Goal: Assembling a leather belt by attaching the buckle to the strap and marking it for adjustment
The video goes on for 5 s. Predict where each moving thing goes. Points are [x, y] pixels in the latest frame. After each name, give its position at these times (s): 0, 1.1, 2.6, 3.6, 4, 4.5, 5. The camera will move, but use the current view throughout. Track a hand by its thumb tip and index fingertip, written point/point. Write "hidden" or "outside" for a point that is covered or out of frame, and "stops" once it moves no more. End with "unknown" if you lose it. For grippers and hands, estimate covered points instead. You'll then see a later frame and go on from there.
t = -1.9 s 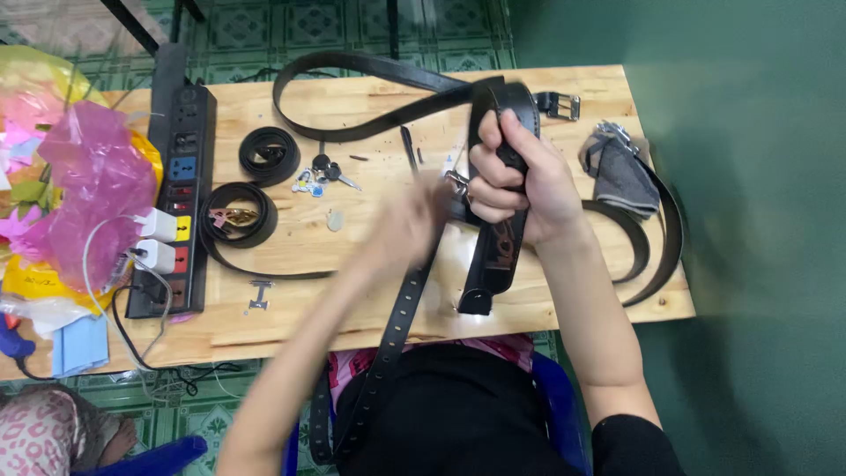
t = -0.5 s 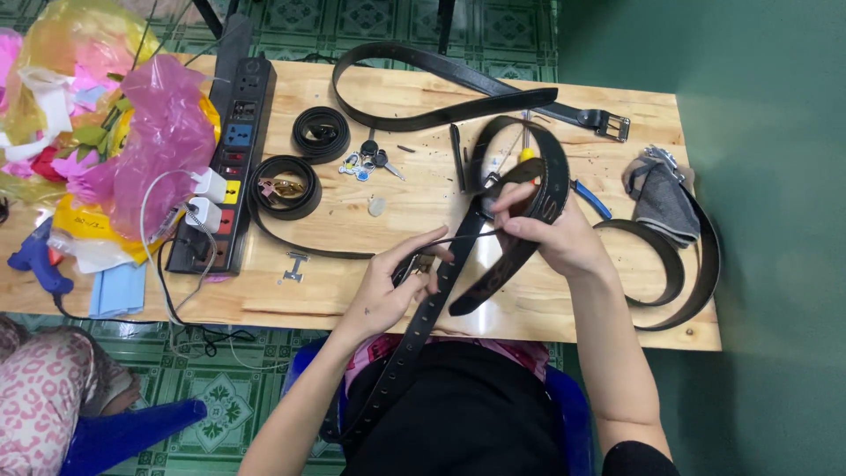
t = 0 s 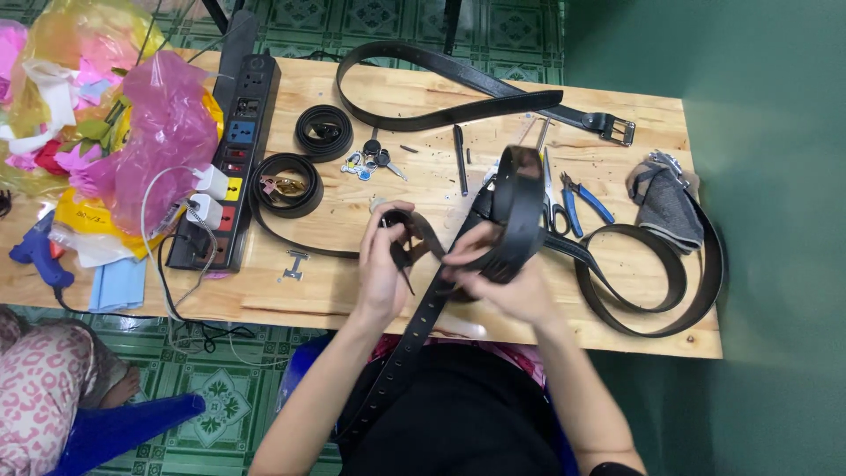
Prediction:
black leather belt with reddish-brown lettering: [500, 222] [535, 259] [552, 265] [558, 250] [538, 220] [546, 196] [524, 212]
left hand: [402, 227]/[414, 207] [430, 222]/[436, 205] [436, 220]/[442, 206] [468, 262]/[453, 200] [438, 195]/[425, 141] [423, 170]/[425, 115] [468, 234]/[471, 190]
right hand: [448, 284]/[444, 262] [464, 287]/[479, 241] [471, 281]/[502, 239] [512, 254]/[542, 230] [523, 262]/[523, 263] [627, 250]/[579, 324] [501, 221]/[500, 197]

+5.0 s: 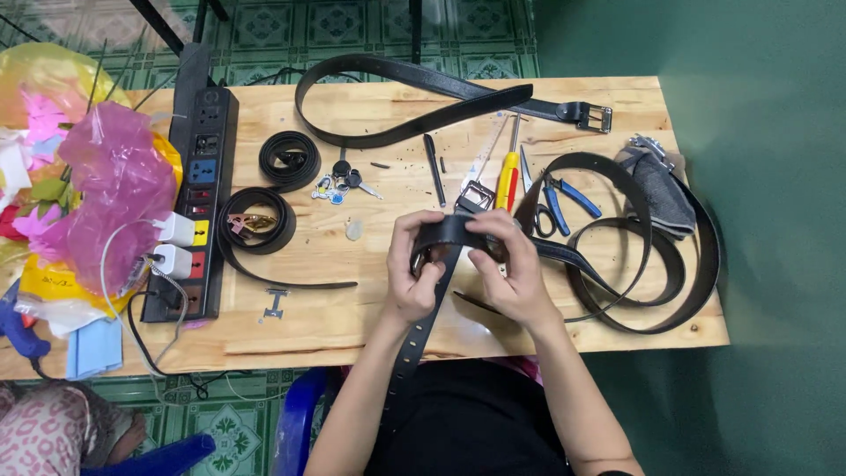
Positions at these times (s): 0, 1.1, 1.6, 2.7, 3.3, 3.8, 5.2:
black leather belt with reddish-brown lettering: [496, 235] [460, 252] [460, 267] [419, 246] [432, 257] [435, 277] [412, 249]
left hand: [442, 263]/[438, 217] [394, 262]/[433, 232] [439, 300]/[442, 236] [383, 261]/[411, 221] [373, 277]/[414, 218] [431, 308]/[441, 240] [368, 265]/[409, 224]
right hand: [472, 248]/[469, 223] [445, 286]/[464, 264] [467, 295]/[459, 280] [424, 279]/[434, 262] [432, 285]/[443, 272] [440, 299]/[435, 285] [417, 279]/[432, 267]

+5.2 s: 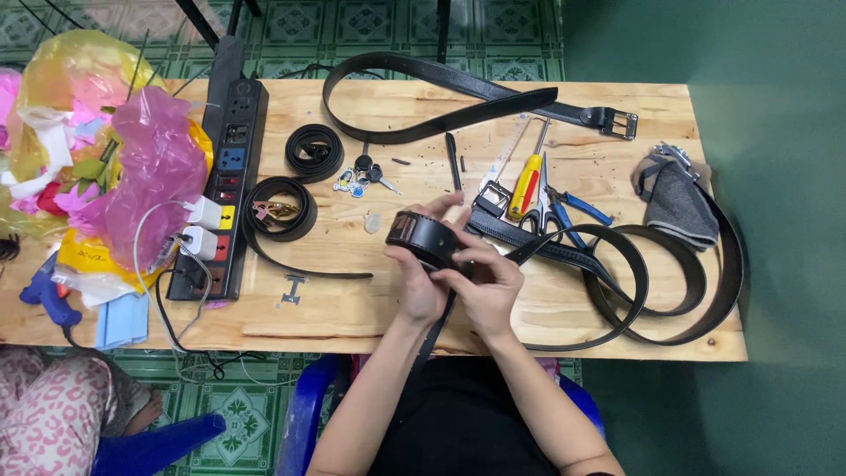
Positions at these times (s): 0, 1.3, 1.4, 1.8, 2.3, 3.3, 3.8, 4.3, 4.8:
black leather belt with reddish-brown lettering: [428, 239] [415, 241] [404, 238] [419, 227] [441, 235] [435, 244] [442, 235] [458, 243] [469, 253]
left hand: [384, 252]/[427, 214] [428, 268]/[412, 223] [415, 260]/[404, 217] [374, 217]/[404, 193] [426, 274]/[412, 206] [462, 284]/[446, 222] [423, 234]/[432, 205] [420, 237]/[441, 219] [472, 290]/[485, 214]
right hand: [431, 269]/[446, 258] [437, 268]/[443, 261] [431, 270]/[434, 264] [434, 251]/[444, 241] [452, 262]/[468, 245] [453, 271]/[458, 258] [459, 263]/[470, 247] [470, 269]/[484, 245] [474, 270]/[481, 252]

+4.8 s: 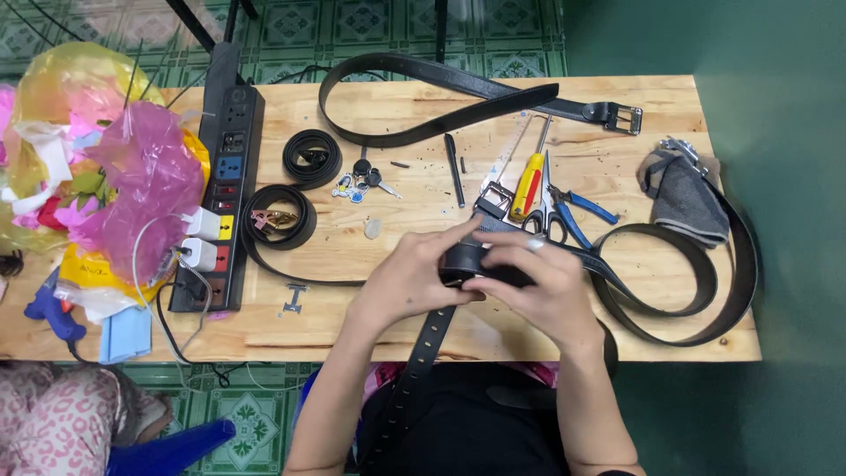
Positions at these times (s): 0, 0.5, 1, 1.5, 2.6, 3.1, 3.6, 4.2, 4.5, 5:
black leather belt with reddish-brown lettering: [467, 263] [442, 216] [470, 257] [447, 235] [471, 231] [458, 273] [442, 290] [441, 248] [452, 243] [458, 240]
left hand: [471, 299]/[482, 222] [429, 194]/[456, 186] [458, 287]/[471, 239] [429, 253]/[422, 207] [469, 248]/[464, 230] [452, 286]/[452, 246] [435, 311]/[434, 282] [410, 270]/[371, 259] [425, 264]/[390, 262] [449, 271]/[426, 231]
right hand: [471, 282]/[478, 263] [446, 246]/[464, 225] [472, 275]/[468, 256] [478, 265]/[485, 237] [482, 257]/[516, 228] [476, 284]/[466, 255] [464, 300]/[455, 281] [482, 282]/[490, 251] [487, 271]/[505, 243] [479, 259]/[508, 232]

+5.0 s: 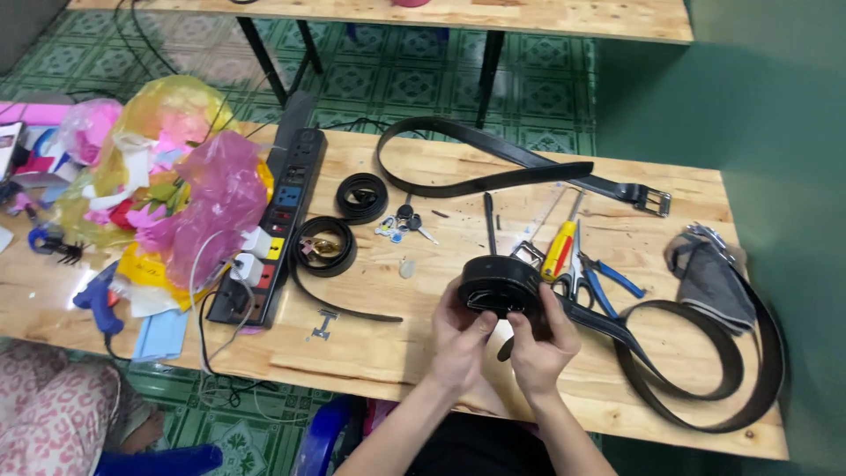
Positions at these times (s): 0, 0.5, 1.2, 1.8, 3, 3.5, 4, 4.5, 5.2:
black leather belt with reddish-brown lettering: [500, 288] [482, 327] [482, 369] [500, 335] [516, 395] [507, 327] [518, 232] [513, 235] [497, 232]
left hand: [493, 315]/[472, 276] [478, 336]/[481, 296] [462, 390]/[469, 365] [489, 356]/[479, 308] [508, 412]/[510, 378] [507, 337]/[501, 306] [511, 237]/[512, 222] [498, 223]/[502, 221] [489, 213]/[513, 198]
right hand: [516, 310]/[546, 288] [489, 342]/[482, 306] [510, 386]/[491, 362] [538, 355]/[528, 312] [508, 428]/[501, 359] [507, 352]/[523, 290] [511, 254]/[534, 196] [504, 249]/[533, 204] [493, 248]/[516, 200]

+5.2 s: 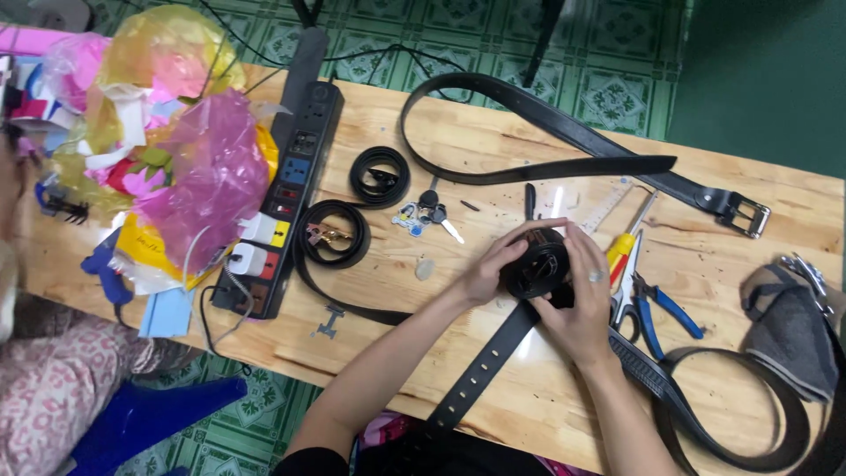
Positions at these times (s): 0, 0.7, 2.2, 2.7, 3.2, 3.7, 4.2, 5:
black leather belt with reddish-brown lettering: [534, 264] [528, 271] [519, 289] [518, 292] [520, 293] [522, 291] [507, 259] [534, 290]
left hand: [528, 240]/[562, 219] [532, 258]/[556, 251] [525, 267]/[554, 278] [524, 261]/[557, 280] [526, 265]/[561, 286] [528, 260]/[562, 271] [497, 228]/[546, 225] [543, 292]/[564, 259]
right hand: [526, 280]/[566, 235] [524, 290]/[562, 246] [559, 279]/[562, 283] [556, 290]/[562, 295] [563, 291]/[568, 296] [565, 285]/[571, 291] [576, 279]/[581, 272] [569, 281]/[559, 283]

